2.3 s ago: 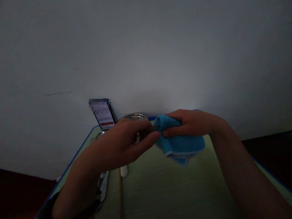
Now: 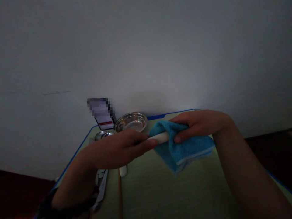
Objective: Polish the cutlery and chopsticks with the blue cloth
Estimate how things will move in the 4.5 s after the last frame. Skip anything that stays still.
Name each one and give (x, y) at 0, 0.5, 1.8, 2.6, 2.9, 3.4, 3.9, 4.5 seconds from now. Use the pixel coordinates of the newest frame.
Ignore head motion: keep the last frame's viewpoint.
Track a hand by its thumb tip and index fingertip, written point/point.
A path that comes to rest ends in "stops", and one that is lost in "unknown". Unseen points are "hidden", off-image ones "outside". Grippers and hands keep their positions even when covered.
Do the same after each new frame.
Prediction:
blue cloth: (182, 148) (181, 150) (183, 144) (186, 144) (187, 148) (186, 153) (187, 153) (187, 150)
white-handled fork: (151, 141) (154, 141) (150, 133) (157, 136) (156, 136) (157, 139) stops
left hand: (156, 144)/(145, 156) (159, 144)/(146, 156) (154, 138)/(152, 136) (154, 141)/(151, 151) (153, 141)/(150, 150) (154, 142)/(154, 149) (153, 142)/(152, 153) (158, 146)/(153, 156)
right hand: (178, 144)/(163, 139) (166, 147)/(164, 144) (170, 139)/(164, 136) (171, 138)/(165, 135) (169, 142)/(166, 138) (168, 147)/(167, 145) (168, 147)/(165, 145) (171, 146)/(164, 141)

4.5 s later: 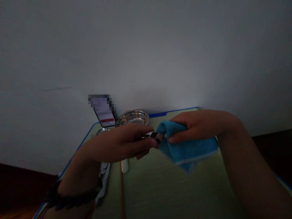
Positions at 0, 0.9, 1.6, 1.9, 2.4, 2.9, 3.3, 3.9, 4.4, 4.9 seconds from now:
blue cloth: (188, 148) (188, 149) (177, 141) (176, 140) (166, 164) stops
white-handled fork: (159, 137) (162, 136) (158, 126) (149, 123) (151, 124) (185, 120) (195, 117) (196, 116) (195, 116) (198, 114)
left hand: (159, 145)/(153, 154) (158, 139)/(159, 145) (150, 124)/(151, 125) (132, 119)/(134, 118) (131, 116)/(133, 116) (169, 124)/(168, 122) (177, 146)/(178, 143) (179, 145)/(177, 141) stops
right hand: (172, 145)/(165, 140) (170, 143)/(168, 143) (168, 134)/(163, 136) (165, 133)/(163, 135) (172, 124)/(167, 127) (191, 126)/(187, 120) (200, 121)/(200, 120) (201, 119)/(203, 120) (202, 116)/(205, 118) (203, 122)/(201, 119)

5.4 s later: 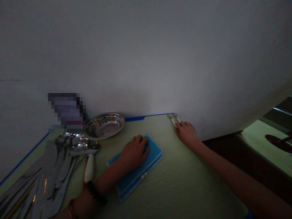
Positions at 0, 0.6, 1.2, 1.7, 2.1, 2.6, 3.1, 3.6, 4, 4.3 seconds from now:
blue cloth: (137, 170) (137, 170) (137, 170) (129, 168) (132, 165) stops
white-handled fork: (90, 161) (90, 161) (90, 161) (90, 161) (90, 161) (90, 161) (90, 161) (90, 164) (83, 166) (80, 165)
left hand: (149, 149)/(148, 145) (149, 149)/(148, 145) (149, 150)/(148, 146) (101, 148)/(105, 148) (95, 166)/(84, 170) (82, 163)/(79, 164) (79, 166)/(74, 168) (92, 172)/(84, 170) (83, 173)/(74, 180) (73, 172)/(64, 191)
right hand: (177, 128)/(177, 126) (178, 127)/(178, 126) (169, 133)/(167, 127) (138, 154)/(137, 140) (141, 150)/(142, 139) (142, 149)/(143, 142) stops

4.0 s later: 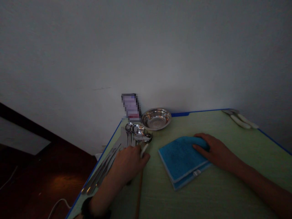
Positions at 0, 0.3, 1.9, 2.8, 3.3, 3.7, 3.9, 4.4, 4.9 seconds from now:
blue cloth: (183, 160) (182, 160) hidden (193, 146) (192, 134) (191, 142) (189, 142) (191, 146) (191, 147)
white-handled fork: (145, 147) (144, 145) (188, 151) (182, 155) (187, 145) (180, 157) (181, 158) (177, 149) (181, 156)
left hand: (147, 152)/(140, 156) (141, 150)/(137, 162) (187, 158)/(187, 168) (188, 156)/(190, 165) (182, 148)/(183, 149) (187, 161)/(191, 151) (186, 162)/(191, 150) (181, 150)/(178, 146) (185, 161)/(183, 157)

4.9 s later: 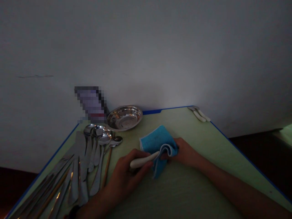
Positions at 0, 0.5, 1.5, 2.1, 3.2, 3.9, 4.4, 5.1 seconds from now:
blue cloth: (160, 147) (160, 145) (162, 154) (162, 154) (163, 145) (162, 147) (179, 123) (157, 132)
white-handled fork: (148, 159) (149, 149) (153, 147) (154, 148) (151, 141) (155, 140) (153, 140) (146, 153)
left hand: (151, 164)/(149, 160) (147, 149)/(144, 148) (143, 146)/(141, 141) (143, 148)/(144, 144) (134, 144)/(140, 142) (145, 148)/(149, 146) (146, 148)/(150, 145) (149, 154)/(153, 159)
right hand: (163, 158)/(165, 155) (167, 153)/(164, 154) (168, 158)/(165, 154) (165, 154)/(165, 152) (177, 142)/(171, 126) (172, 139)/(168, 128) (181, 126)/(182, 122) (166, 138)/(170, 129)

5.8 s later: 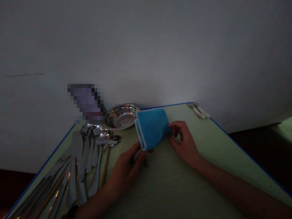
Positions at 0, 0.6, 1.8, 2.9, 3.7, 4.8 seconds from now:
blue cloth: (152, 128) (173, 119) (164, 128) (162, 140) (164, 133) (164, 135)
white-handled fork: (138, 155) (150, 137) (153, 139) (152, 150) (150, 140) (149, 143)
left hand: (147, 152)/(151, 148) (145, 152)/(150, 139) (145, 150)/(149, 141) (148, 157)/(153, 147) (141, 149)/(146, 142) (145, 154)/(148, 141)
right hand: (169, 137)/(168, 126) (178, 125)/(176, 121) (185, 120)/(169, 121) (167, 137)/(161, 138) (173, 137)/(166, 133) (176, 129)/(170, 128)

